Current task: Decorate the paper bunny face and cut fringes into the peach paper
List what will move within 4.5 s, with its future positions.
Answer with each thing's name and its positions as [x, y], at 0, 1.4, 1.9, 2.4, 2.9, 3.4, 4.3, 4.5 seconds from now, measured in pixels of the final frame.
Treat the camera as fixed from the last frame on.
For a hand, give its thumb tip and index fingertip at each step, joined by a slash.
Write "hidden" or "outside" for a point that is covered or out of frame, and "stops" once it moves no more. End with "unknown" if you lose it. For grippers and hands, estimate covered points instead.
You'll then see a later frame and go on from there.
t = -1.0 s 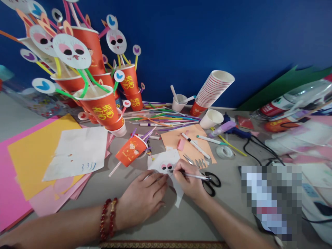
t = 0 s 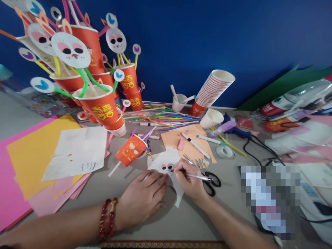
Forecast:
black gel pen: [192, 176] [194, 172] [212, 168] [237, 152] [245, 157] [242, 154] [248, 157] [237, 155]
left hand: [166, 203]/[168, 184] [166, 204]/[168, 186] [164, 200]/[169, 192] [178, 154]/[179, 153] [162, 137]/[162, 140] [182, 132]/[178, 134] [155, 146]/[155, 144] [156, 150]/[158, 149]
right hand: [177, 169]/[179, 177] [179, 167]/[180, 172] [201, 159]/[200, 154] [236, 148]/[234, 150] [241, 152]/[237, 154] [256, 150]/[244, 153] [247, 150]/[242, 153] [235, 151]/[229, 153]

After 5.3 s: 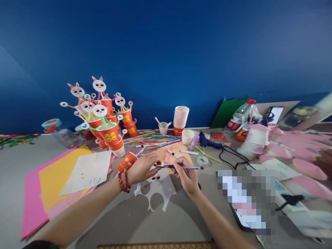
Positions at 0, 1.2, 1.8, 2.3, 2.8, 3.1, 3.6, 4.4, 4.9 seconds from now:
black gel pen: [183, 167] [169, 166] [154, 156] stops
white marker with red end: [143, 154] [143, 154] [153, 155] [165, 156] [163, 166] [176, 168] [175, 177] [169, 177] [167, 176]
red marker cap: hidden hidden hidden [176, 161] [169, 171] [165, 177] [158, 186] [153, 198] [152, 197]
left hand: [161, 167]/[161, 166] [165, 167]/[162, 171] [150, 151]/[150, 155] [156, 149]/[156, 150] [159, 166]/[159, 161] [161, 174]/[160, 180] [154, 178]/[150, 196] [154, 200]/[153, 193] [153, 198]/[154, 193]
right hand: [175, 163]/[174, 169] [173, 162]/[162, 162] [169, 161]/[164, 163] [168, 164]/[162, 160] [159, 173]/[160, 177] [162, 171]/[163, 173] [168, 172]/[169, 178] [159, 175]/[160, 179] [158, 175]/[159, 179]

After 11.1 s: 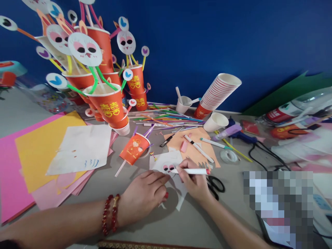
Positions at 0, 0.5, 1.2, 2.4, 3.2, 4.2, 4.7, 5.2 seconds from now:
white marker with red end: [193, 171] [191, 178] stops
right hand: [179, 167]/[180, 174] [180, 175]/[177, 177] [179, 174]/[177, 177] stops

